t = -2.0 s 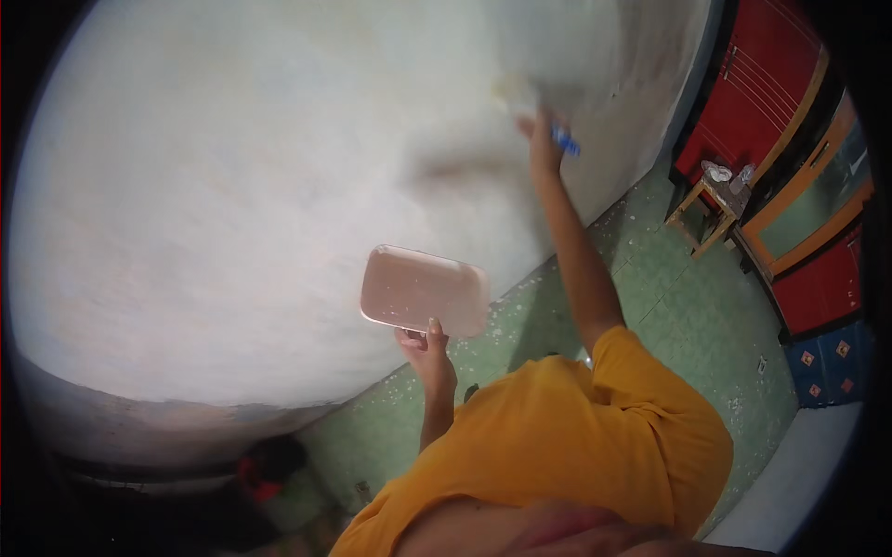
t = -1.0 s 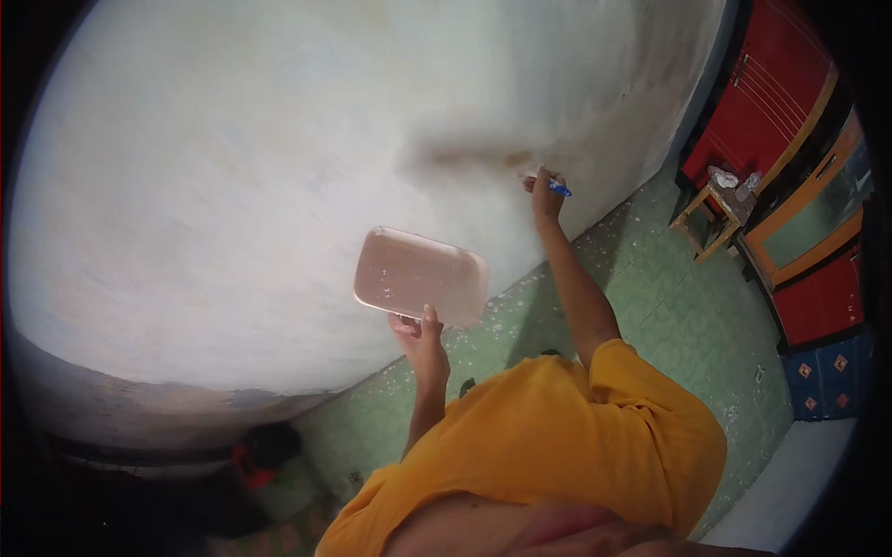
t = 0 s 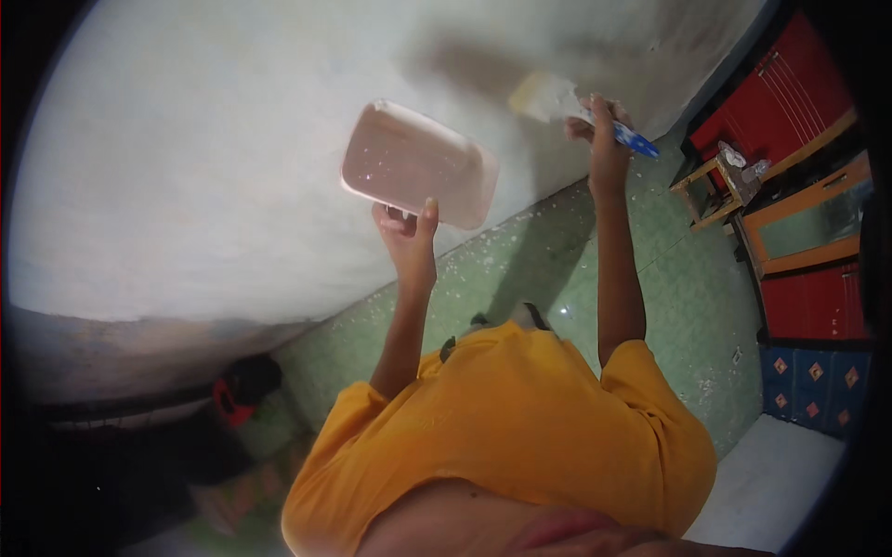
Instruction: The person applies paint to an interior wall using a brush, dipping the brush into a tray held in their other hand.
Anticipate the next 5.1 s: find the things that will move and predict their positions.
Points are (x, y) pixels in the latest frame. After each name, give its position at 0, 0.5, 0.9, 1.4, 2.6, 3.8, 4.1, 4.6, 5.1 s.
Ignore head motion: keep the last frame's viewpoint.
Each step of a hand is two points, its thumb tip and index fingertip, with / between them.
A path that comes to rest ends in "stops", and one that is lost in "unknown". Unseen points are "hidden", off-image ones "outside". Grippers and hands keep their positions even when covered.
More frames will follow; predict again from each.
pink plastic paint container: (420, 164) (474, 173) (484, 172) (468, 169) (384, 199) (420, 221) (425, 224) (415, 232) (409, 244)
blue-handled paintbrush: (583, 114) (572, 193) (606, 192) (596, 195) (550, 138) (573, 8) (565, 65) outside outside
left hand: (427, 194)/(398, 185) (513, 219)/(447, 192) (508, 208)/(463, 190) (506, 215)/(442, 193) (393, 234)/(362, 213) (429, 252)/(395, 237) (438, 259)/(401, 243) (428, 267)/(392, 251) (422, 277)/(388, 264)
right hand: (600, 92)/(588, 102) (567, 171)/(572, 188) (634, 176)/(622, 179) (612, 169)/(598, 181) (578, 131)/(565, 131) outside/(580, 5) (569, 51)/(569, 59) outside outside

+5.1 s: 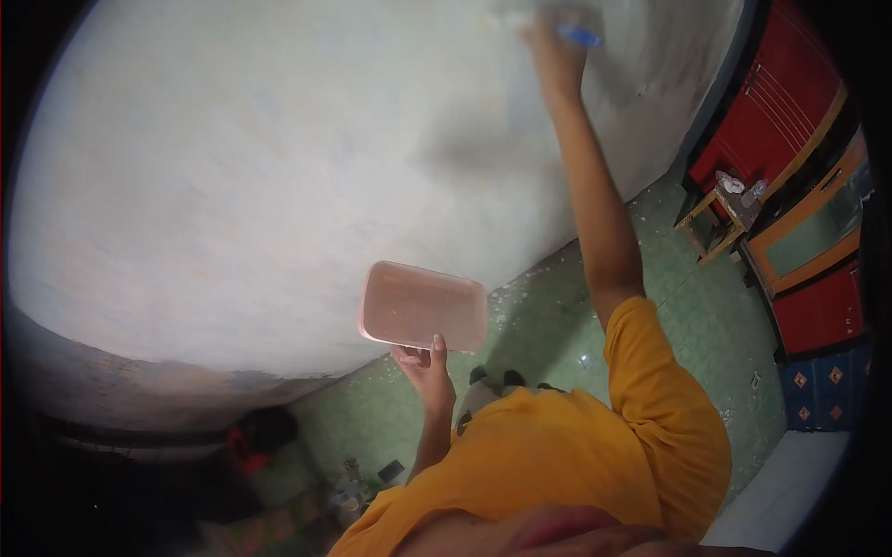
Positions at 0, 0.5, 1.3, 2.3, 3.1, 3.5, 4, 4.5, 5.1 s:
pink plastic paint container: (424, 306) (427, 303) (424, 315) (428, 306) (428, 300) (432, 297) (427, 296) (407, 303) (394, 281)
blue-handled paintbrush: (544, 28) (537, 176) (554, 182) (567, 86) (554, 58) (551, 70) (557, 30) (535, 183) (505, 296)
left hand: (435, 336)/(405, 324) (442, 332)/(410, 322) (437, 343)/(401, 329) (438, 332)/(412, 320) (440, 327)/(410, 317) (443, 326)/(414, 315) (440, 324)/(409, 311) (416, 330)/(391, 318) (421, 314)/(382, 296)
right hand: (537, 9)/(540, 18) (541, 164)/(540, 169) (560, 166)/(559, 172) (564, 69)/(565, 75) (548, 47)/(550, 52) (560, 58)/(558, 62) (549, 20)/(549, 31) (536, 167)/(535, 171) (508, 268)/(511, 281)

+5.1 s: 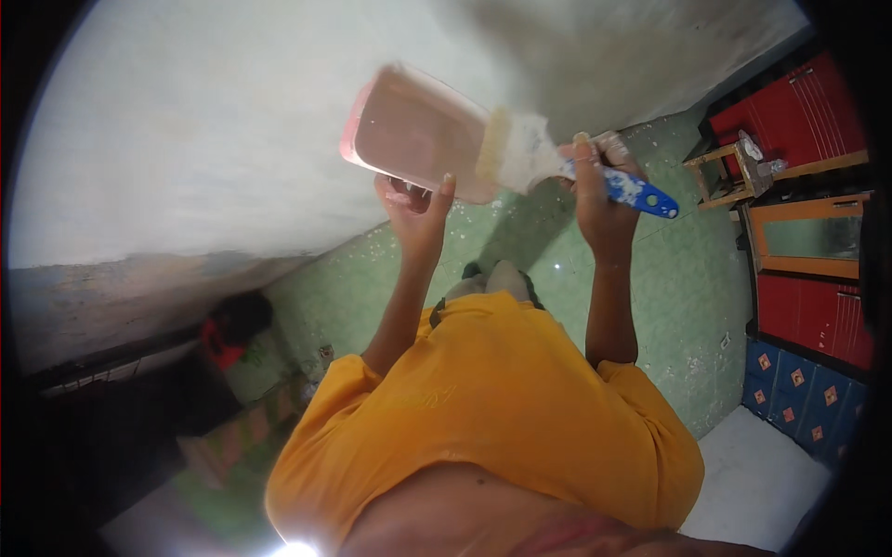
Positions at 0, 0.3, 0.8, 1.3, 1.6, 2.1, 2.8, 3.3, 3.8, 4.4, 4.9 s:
pink plastic paint container: (418, 134) (437, 152) (426, 141) (440, 134) (471, 111) (510, 118) (504, 135) (477, 167) (485, 185) (490, 182) (493, 194)
blue-handled paintbrush: (569, 167) (533, 184) (572, 181) (645, 32) hidden outside outside outside hidden hidden outside
left hand: (450, 177)/(398, 152) (476, 209)/(410, 167) (452, 187)/(403, 156) (459, 177)/(406, 146) (498, 154)/(440, 135) (538, 154)/(484, 146) (533, 170)/(481, 160) (504, 203)/(457, 192) (511, 220)/(467, 210) (515, 219)/(468, 206) (519, 228)/(482, 224)
right hand: (580, 135)/(577, 152) (530, 162)/(538, 175) (611, 172)/(591, 171) (650, 36)/(657, 24) unknown

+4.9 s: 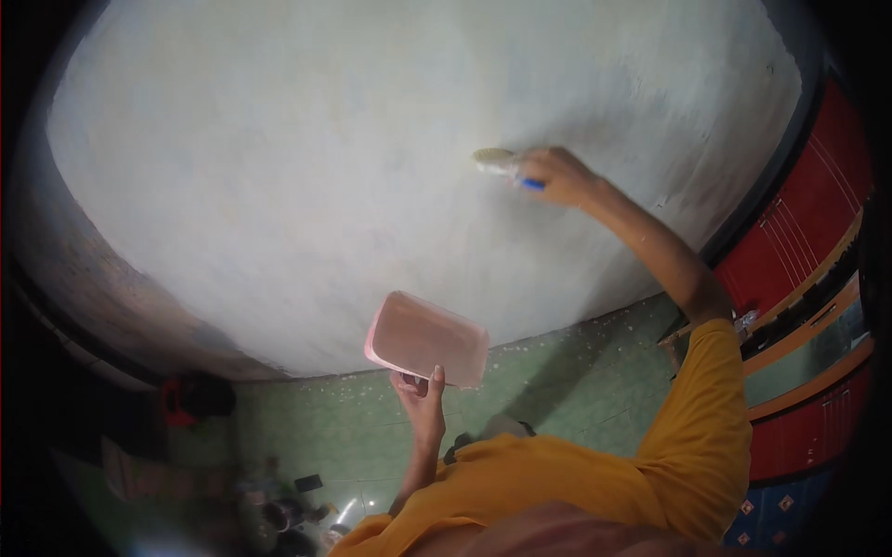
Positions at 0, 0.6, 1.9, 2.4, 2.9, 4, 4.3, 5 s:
pink plastic paint container: (426, 340) (427, 345) (421, 345) (421, 345) (416, 349) (436, 333) (441, 331) (443, 330)
blue-handled paintbrush: (509, 168) (508, 168) (482, 95) (496, 169) (505, 230) outside (506, 169) (502, 158)
left hand: (440, 367)/(415, 361) (438, 373)/(413, 364) (433, 373)/(408, 364) (430, 372)/(405, 362) (427, 377)/(398, 364) (444, 359)/(419, 351) (454, 356)/(426, 349) (458, 351)/(429, 347)
right hand: (528, 165)/(515, 151) (530, 163)/(505, 149) (498, 104)/(482, 91) outside (515, 228)/(498, 215) (549, 12)/outside (522, 162)/(501, 150) (517, 150)/(511, 145)

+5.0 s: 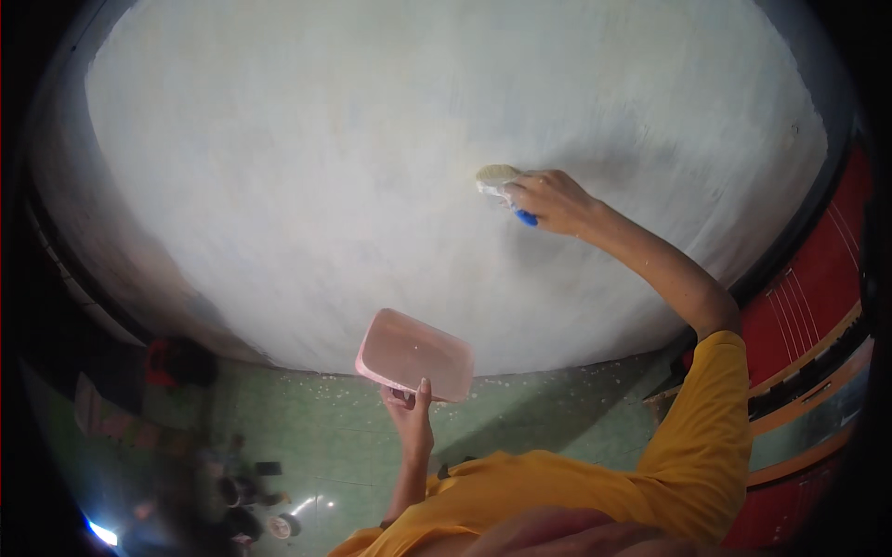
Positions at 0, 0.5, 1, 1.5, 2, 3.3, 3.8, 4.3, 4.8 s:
pink plastic paint container: (415, 355) (402, 339) (383, 335) (381, 329) (383, 320) (393, 346) stops
blue-handled paintbrush: (507, 194) (547, 21) (529, 38) (476, 241) (476, 359) (542, 274) (493, 160) (495, 170) (498, 180)
left hand: (426, 380)/(399, 369) (407, 364)/(383, 349) (390, 362)/(370, 344) (384, 354)/(366, 337) (401, 359)/(363, 330) (396, 380)/(371, 354) (398, 377)/(374, 358) (395, 375)/(372, 352) (394, 375)/(369, 352)
right hand: (524, 188)/(519, 182) (556, 40)/(548, 21) (547, 59)/(540, 46) (489, 246)/(477, 228) (477, 336)/(474, 343) (559, 267)/(555, 262) (510, 169)/(487, 147) outside (515, 181)/(491, 165)

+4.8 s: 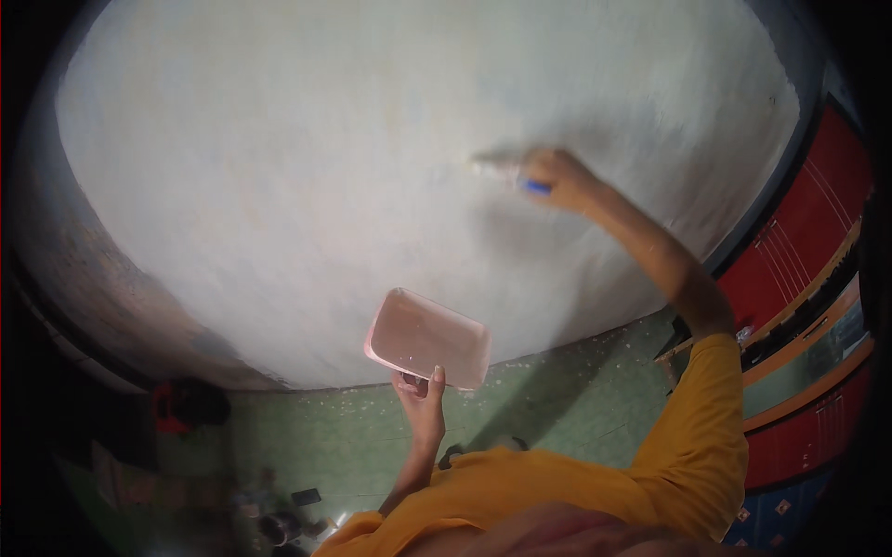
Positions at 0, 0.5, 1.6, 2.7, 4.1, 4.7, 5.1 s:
blue-handled paintbrush: (511, 174) (522, 77) (516, 3) (480, 147) (514, 135) (543, 131) (499, 284)
left hand: (439, 368)/(407, 351) (438, 368)/(403, 353) (438, 366)/(405, 353) (435, 366)/(404, 355) (431, 367)/(401, 358) (424, 366)/(404, 362) (420, 362)/(395, 354)
right hand: (527, 173)/(504, 161) (540, 90)/(522, 69) (520, 15)/(526, 3) (496, 142)/(477, 126) (527, 143)/(508, 119) (542, 133)/(535, 111) (495, 290)/(496, 278)

